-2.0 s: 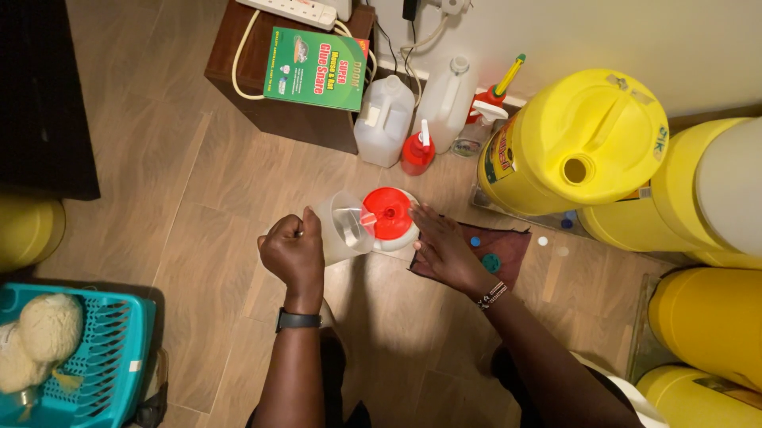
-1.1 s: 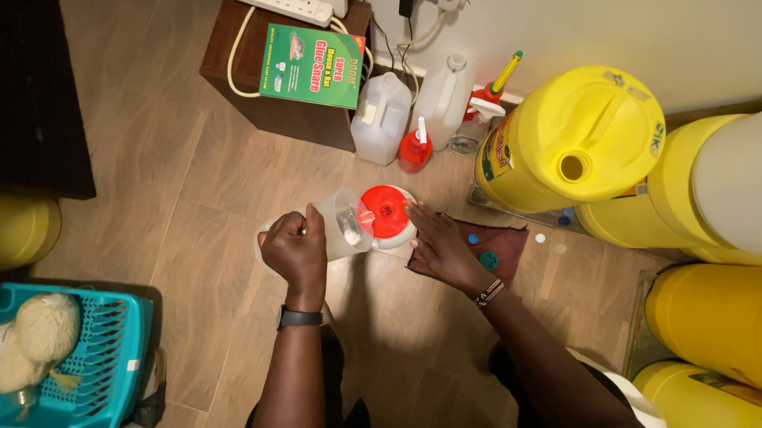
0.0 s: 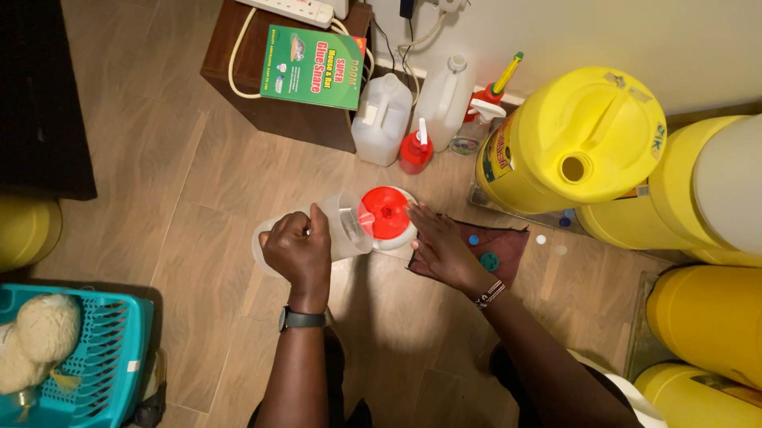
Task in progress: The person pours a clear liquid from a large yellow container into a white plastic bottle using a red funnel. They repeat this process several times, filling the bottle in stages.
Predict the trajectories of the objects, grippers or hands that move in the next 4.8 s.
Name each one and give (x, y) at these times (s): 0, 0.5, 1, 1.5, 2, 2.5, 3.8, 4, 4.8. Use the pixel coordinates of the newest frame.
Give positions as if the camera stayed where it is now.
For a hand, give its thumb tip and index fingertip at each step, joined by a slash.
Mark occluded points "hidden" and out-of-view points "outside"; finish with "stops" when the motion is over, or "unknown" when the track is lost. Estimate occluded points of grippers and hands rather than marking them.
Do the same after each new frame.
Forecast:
clear plastic measuring jug: (319, 233) (333, 227) (320, 230) (317, 232) (315, 233) (316, 233) (312, 208) stops
red funnel: (386, 212) (386, 212) (386, 212) (386, 212) (386, 212) (386, 212) (386, 212) (386, 212) (419, 207)
left hand: (310, 213)/(313, 242) (304, 213)/(304, 243) (311, 213)/(312, 240) (316, 211)/(319, 239) (316, 210)/(320, 239) (318, 209)/(320, 238) (270, 209)/(275, 234) stops
right hand: (412, 243)/(405, 209) (413, 244)/(406, 210) (412, 245)/(406, 211) (413, 245)/(406, 212) (412, 245)/(405, 211) (412, 245)/(405, 210) (412, 242)/(409, 207) (417, 230)/(424, 202) (448, 218)/(445, 229)

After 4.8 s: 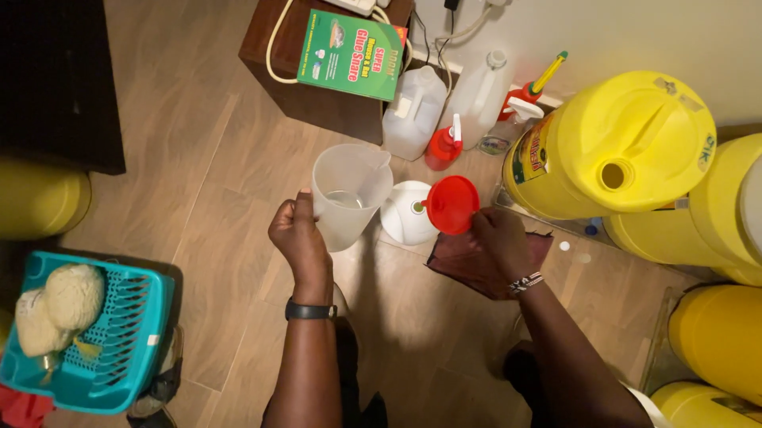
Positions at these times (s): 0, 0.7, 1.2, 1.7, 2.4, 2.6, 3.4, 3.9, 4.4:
clear plastic measuring jug: (349, 195) (350, 196) (359, 205) (368, 214) (353, 216) (352, 217) (349, 216) (353, 214) (357, 209)
red funnel: (451, 204) (442, 210) (422, 206) stops
left hand: (305, 194)/(309, 220) (306, 195)/(312, 221) (330, 196)/(325, 223) (362, 203)/(347, 225) (370, 200)/(358, 227) (373, 202)/(358, 224) (382, 203)/(369, 221) (393, 201)/(379, 223) (404, 200)/(386, 228)
right hand: (478, 218)/(473, 229) (464, 222)/(456, 231) (445, 221)/(453, 197) (442, 230)/(446, 200) (440, 236)/(440, 204) stops

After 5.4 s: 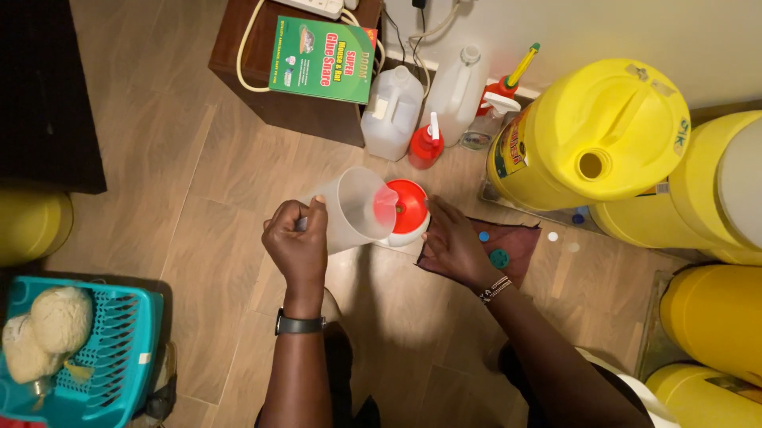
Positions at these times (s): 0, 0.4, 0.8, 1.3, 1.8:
clear plastic measuring jug: (345, 210) (347, 206) (433, 250) (501, 298) (474, 284)
large yellow jerrycan with label and open spout: (592, 133) (592, 133) (592, 133) (587, 133) (579, 165)
left hand: (318, 203)/(314, 229) (298, 201)/(299, 231) (373, 213)/(373, 237) (477, 251)/(461, 283) (468, 256)/(458, 275)
right hand: (423, 238)/(423, 200) (425, 233)/(430, 197) (586, 162)/(585, 145) (607, 133)/(610, 130) (583, 185)/(585, 189)

